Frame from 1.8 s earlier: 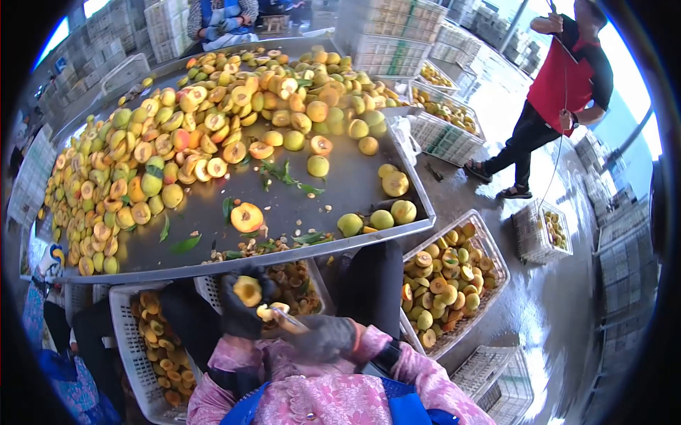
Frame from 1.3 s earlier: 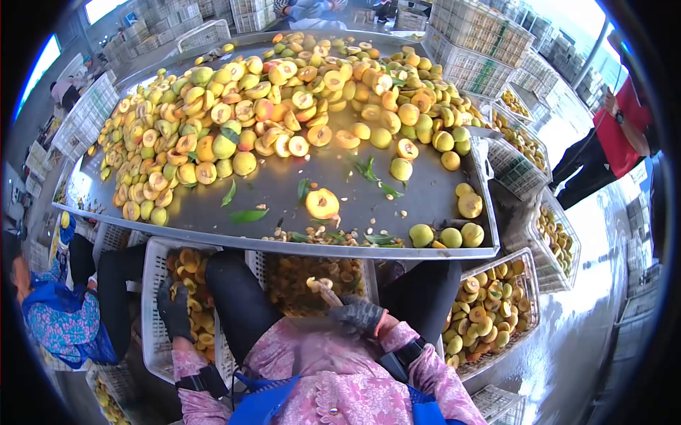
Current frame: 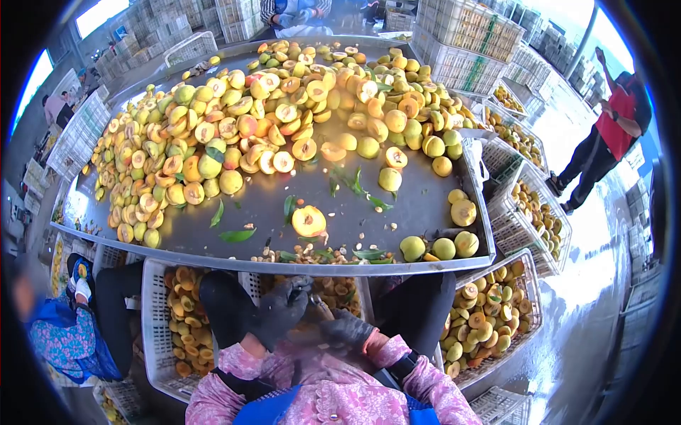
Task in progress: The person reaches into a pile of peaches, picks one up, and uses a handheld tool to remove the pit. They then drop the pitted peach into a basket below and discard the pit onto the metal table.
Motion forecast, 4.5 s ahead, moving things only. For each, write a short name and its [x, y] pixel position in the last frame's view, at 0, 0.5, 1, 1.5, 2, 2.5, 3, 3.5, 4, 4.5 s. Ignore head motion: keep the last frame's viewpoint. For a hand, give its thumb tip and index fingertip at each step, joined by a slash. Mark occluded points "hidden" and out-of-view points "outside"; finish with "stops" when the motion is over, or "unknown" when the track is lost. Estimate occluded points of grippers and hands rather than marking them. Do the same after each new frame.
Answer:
wooden-handled pitting tool: [323, 309] [331, 307] [361, 281] [340, 290] [330, 298] [330, 299] [320, 309] [319, 311] [316, 316] [314, 321]
large orange peach half: [309, 221] [311, 221] [331, 246] [318, 279] [312, 290] [316, 290] [315, 293] [313, 294] [317, 298] [319, 305]
left hand: [305, 295]/[307, 287] [302, 219]/[298, 207] [338, 253]/[332, 227] [329, 284]/[327, 255] [308, 282]/[320, 260] [300, 276]/[316, 257] [303, 281]/[322, 270] [306, 282]/[312, 276] [314, 287]/[319, 282] [314, 291]/[325, 287]
right hand: [321, 325]/[316, 323] [335, 325]/[326, 318] [351, 297]/[348, 284] [336, 313]/[331, 298] [332, 326]/[325, 307] [327, 319]/[322, 288] [313, 334]/[312, 318] [316, 329]/[317, 322] [312, 334]/[312, 320] [317, 350]/[304, 335]

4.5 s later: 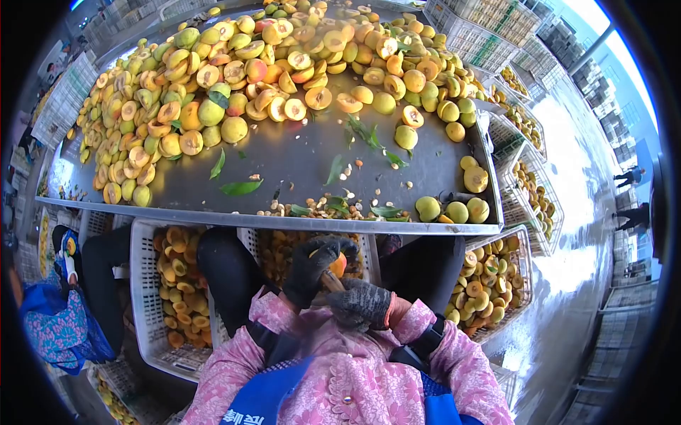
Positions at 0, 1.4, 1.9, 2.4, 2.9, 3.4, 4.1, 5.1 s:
wooden-handled pitting tool: [332, 283] hidden hidden [348, 230] [338, 239] [344, 234] [344, 248] [332, 259]
yellow peach half: [295, 109] [295, 109] [302, 119] [320, 206] [328, 226] [332, 223] [326, 234] [324, 241]
left hand: [334, 249]/[345, 245] [268, 109]/[260, 98] [305, 120]/[301, 111] [320, 192]/[337, 181] [328, 213]/[344, 205] [342, 216]/[348, 196] [345, 234]/[341, 203] [326, 232]/[333, 220]
right hand: [336, 315]/[319, 299] [348, 292]/[345, 285] [353, 275]/[350, 258] [355, 264]/[342, 237] [340, 264]/[326, 223] [340, 263]/[331, 220] [343, 279]/[336, 249] [335, 287]/[332, 269]

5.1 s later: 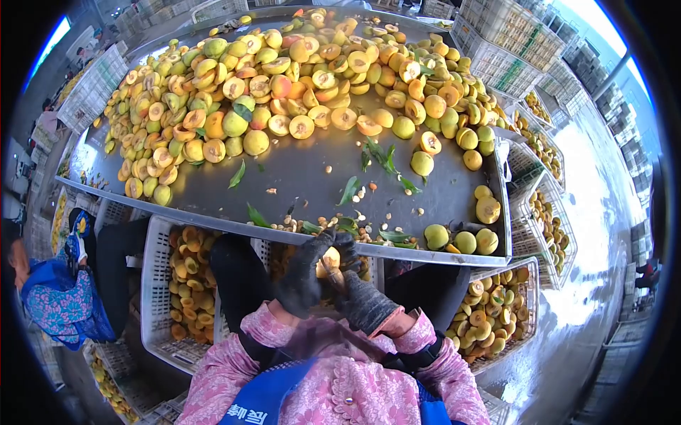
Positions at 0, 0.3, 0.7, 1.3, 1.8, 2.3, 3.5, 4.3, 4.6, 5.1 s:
wooden-handled pitting tool: [335, 277] [333, 288] [339, 289] [328, 294] hidden hidden [333, 274] [335, 294] [333, 307] [341, 319]
yellow peach half: [329, 260] [332, 265] [334, 266] [203, 255] hidden hidden hidden hidden hidden hidden
yellow peach half: [301, 127] [301, 127] [301, 127] [301, 127] [301, 127] [325, 134] [322, 264] [330, 276] [332, 290] [302, 275]
left hand: [331, 252]/[340, 242] [327, 244]/[344, 249] [329, 244]/[349, 252] [194, 238]/[207, 230] [277, 130]/[269, 128] [321, 130]/[320, 124] [317, 250]/[334, 236] [326, 259]/[332, 252] [328, 266]/[345, 275] [327, 273]/[317, 251]
right hand: [335, 304]/[334, 287] [331, 313]/[320, 294] [344, 311]/[326, 295] [336, 314]/[330, 302] [344, 304]/[339, 295] [352, 299]/[349, 293] [336, 298]/[321, 261] [338, 322]/[329, 310] [337, 329]/[323, 318] [341, 339]/[329, 327]

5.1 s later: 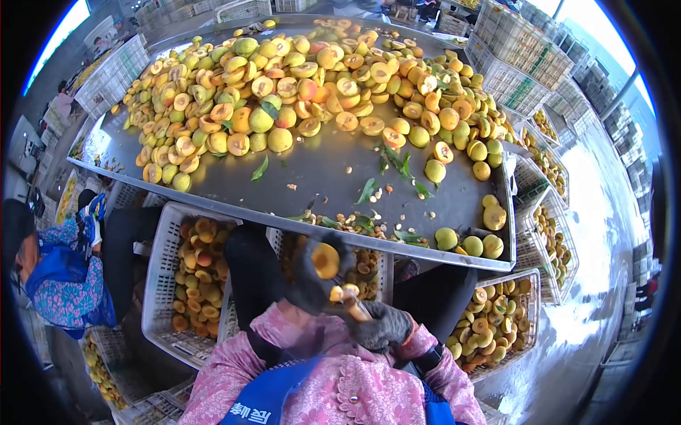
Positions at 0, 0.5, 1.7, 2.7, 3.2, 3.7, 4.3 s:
wooden-handled pitting tool: [356, 308] hidden [381, 265] [353, 261] [345, 265] [340, 267] [339, 269]
yellow peach half: [309, 126] [309, 126] [324, 175] [347, 247] [344, 248] [341, 250] [339, 250]
left hand: [348, 260]/[340, 239] [186, 229]/[181, 225] [316, 153]/[340, 153] [347, 241]/[354, 229] [349, 248]/[350, 235] [340, 250]/[339, 237] [344, 247]/[344, 238]
right hand: [356, 328]/[344, 316] [352, 305]/[343, 295] [379, 290]/[373, 273] [350, 280]/[342, 246] [345, 286]/[344, 260] [343, 287]/[345, 262] [338, 288]/[338, 256]

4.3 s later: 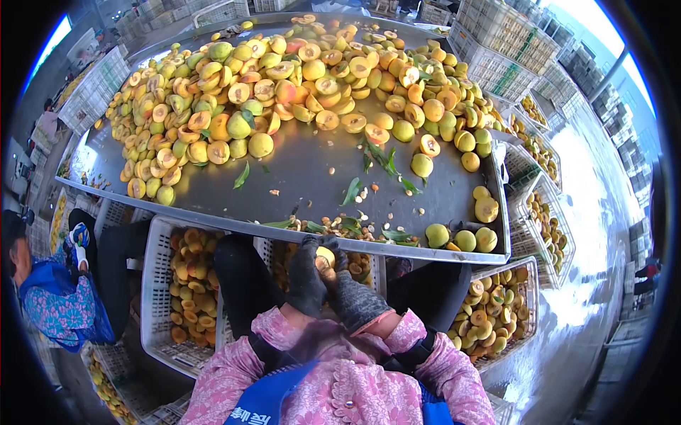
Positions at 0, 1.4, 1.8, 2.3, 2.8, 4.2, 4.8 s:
wooden-handled pitting tool: [328, 274] [325, 290] [322, 288] [319, 285] [314, 284] hidden hidden
yellow peach half: [325, 257] [323, 274] [320, 271] [318, 269] [309, 264] hidden hidden
yellow peach half: [327, 120] [327, 120] [327, 120] [327, 120] [327, 120] [327, 120] [353, 148]
left hand: [329, 253]/[329, 244] [322, 259]/[328, 257] [319, 259]/[328, 257] [320, 265]/[324, 258] [306, 254]/[315, 253] [328, 109]/[325, 108] [361, 135]/[362, 139]
right hand: [327, 294]/[325, 262] [324, 307]/[318, 288] [320, 306]/[320, 290] [324, 302]/[323, 293] [318, 311]/[310, 304] [351, 305]/[351, 302] [348, 302]/[349, 290]

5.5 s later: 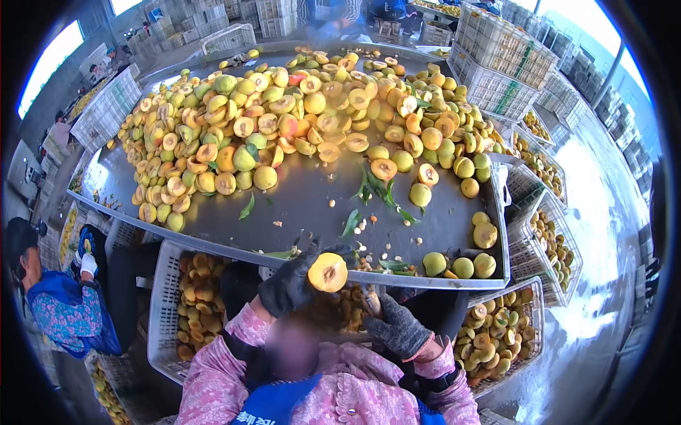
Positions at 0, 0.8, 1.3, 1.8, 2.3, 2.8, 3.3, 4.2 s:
wooden-handled pitting tool: [371, 301] [362, 290] [354, 315] [345, 316] [337, 316] [335, 315] [333, 310] [333, 332]
yellow peach half: [328, 272] [336, 304] [326, 297] [331, 305] [329, 305] [328, 306] [331, 295] [333, 316]
left hand: [322, 257]/[341, 248] [343, 314]/[344, 281] [337, 306]/[337, 276] [321, 292]/[340, 283] [319, 291]/[340, 283] [324, 297]/[338, 288] [329, 293]/[332, 282] [330, 297]/[343, 299]
right hand: [371, 319]/[360, 308] [349, 310]/[354, 283] [351, 334]/[353, 321] [339, 345]/[340, 305] [335, 336]/[329, 304] [332, 340]/[329, 327] [326, 329]/[333, 314] [330, 348]/[320, 345]

